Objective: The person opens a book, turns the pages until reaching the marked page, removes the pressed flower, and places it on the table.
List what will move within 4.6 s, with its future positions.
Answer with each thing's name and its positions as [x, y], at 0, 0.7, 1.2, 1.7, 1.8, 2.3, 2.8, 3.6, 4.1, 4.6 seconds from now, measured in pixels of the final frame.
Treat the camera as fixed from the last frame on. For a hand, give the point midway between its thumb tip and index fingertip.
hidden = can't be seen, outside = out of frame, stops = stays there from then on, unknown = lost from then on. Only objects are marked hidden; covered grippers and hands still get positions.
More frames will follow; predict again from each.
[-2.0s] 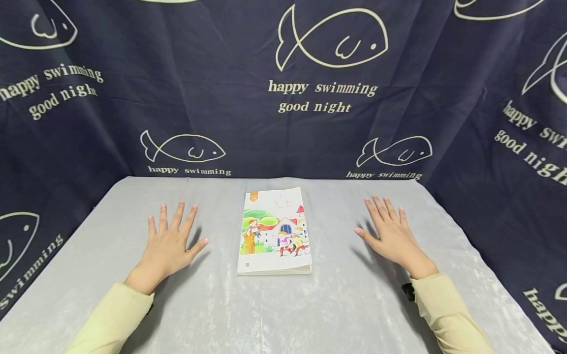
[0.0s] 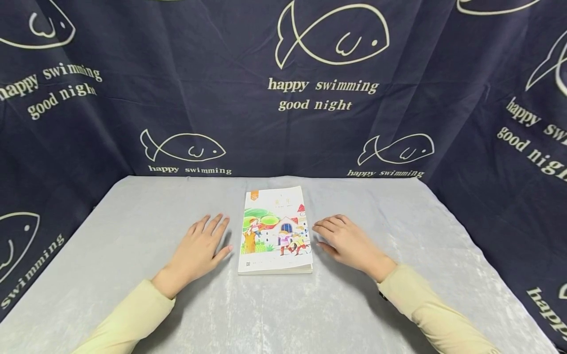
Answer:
left hand: [234, 233] [241, 239] [244, 243] [251, 247] [253, 248] [262, 256] [267, 255] [265, 251] [260, 246] [251, 237]
right hand: [321, 236] [315, 246] [312, 242] [307, 235] [306, 233] [299, 227] [294, 223] [299, 216] [301, 229] [300, 244]

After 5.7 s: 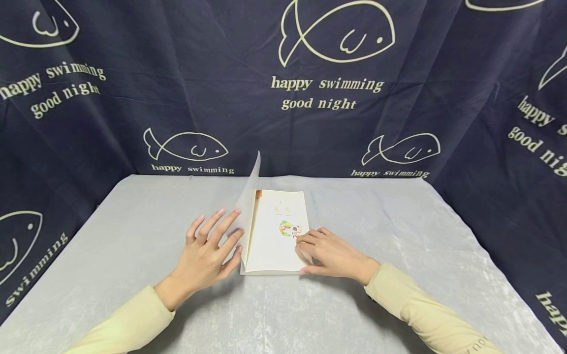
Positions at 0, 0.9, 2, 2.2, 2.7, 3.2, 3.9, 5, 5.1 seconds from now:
illustrated paperback book: [270, 228] [260, 226] [251, 231] stops
left hand: [245, 240] [238, 245] [257, 258] [258, 260] [259, 265] [259, 261] [257, 258] [252, 242] [250, 239]
right hand: [303, 262] [309, 259] [307, 261] [307, 257] [304, 249] [303, 245] [307, 233] [305, 248] [304, 250]

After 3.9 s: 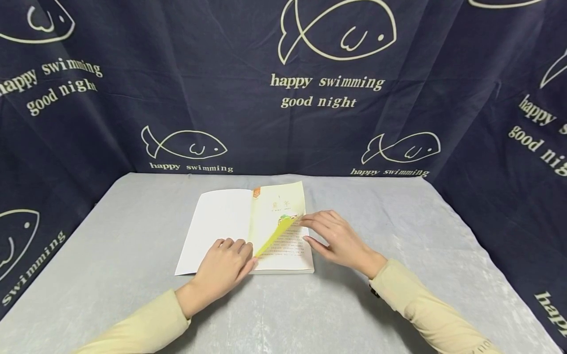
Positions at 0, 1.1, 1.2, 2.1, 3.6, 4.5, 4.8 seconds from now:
left hand: [256, 257] [251, 241] [249, 238] [249, 234] [245, 245] [251, 253] [255, 256]
right hand: [306, 232] [304, 247] [304, 250] [302, 263] [307, 258] stops

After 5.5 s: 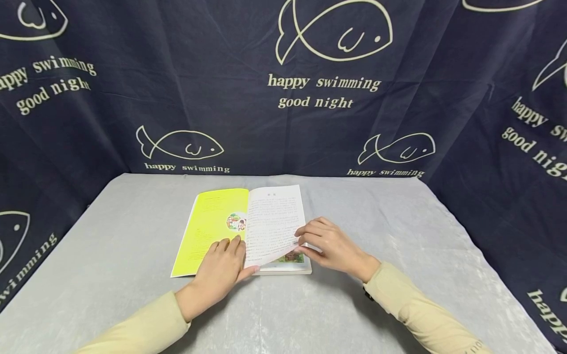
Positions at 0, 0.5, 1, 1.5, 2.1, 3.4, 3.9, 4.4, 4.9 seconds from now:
left hand: [254, 257] [252, 256] [253, 247] [251, 239] [254, 240] [252, 250] [247, 256] [253, 257] [256, 260]
right hand: [304, 249] [303, 241] [303, 238] [301, 248] [301, 260] [305, 259] [305, 258] [303, 249] [301, 245]

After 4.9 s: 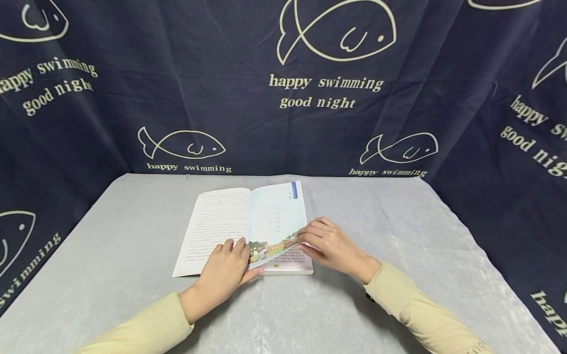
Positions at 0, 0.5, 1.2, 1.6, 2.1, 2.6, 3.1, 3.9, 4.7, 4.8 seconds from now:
left hand: [258, 260] [257, 257] [256, 245] [249, 244] [251, 235] [253, 236] [249, 238] [249, 248] [251, 255] [253, 256]
right hand: [302, 246] [302, 240] [305, 235] [304, 241] [303, 248] [303, 256] [304, 264] [310, 259] [308, 250] [307, 249]

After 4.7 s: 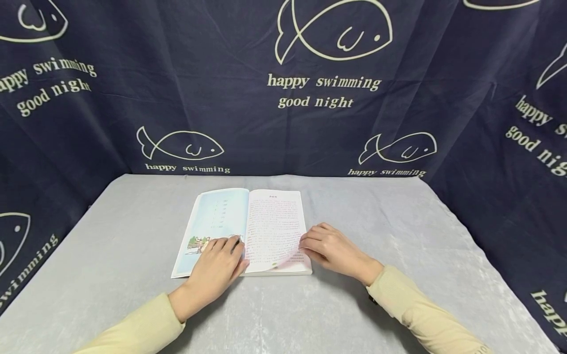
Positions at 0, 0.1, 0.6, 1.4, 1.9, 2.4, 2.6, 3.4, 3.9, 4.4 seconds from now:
left hand: [249, 255] [251, 256] [253, 260] [251, 255] [253, 244] [251, 239] [251, 240] [251, 248] stops
right hand: [306, 250] [305, 249] [303, 245] [303, 234] [305, 238] [304, 247] [304, 252] [303, 265] [307, 268] [307, 261]

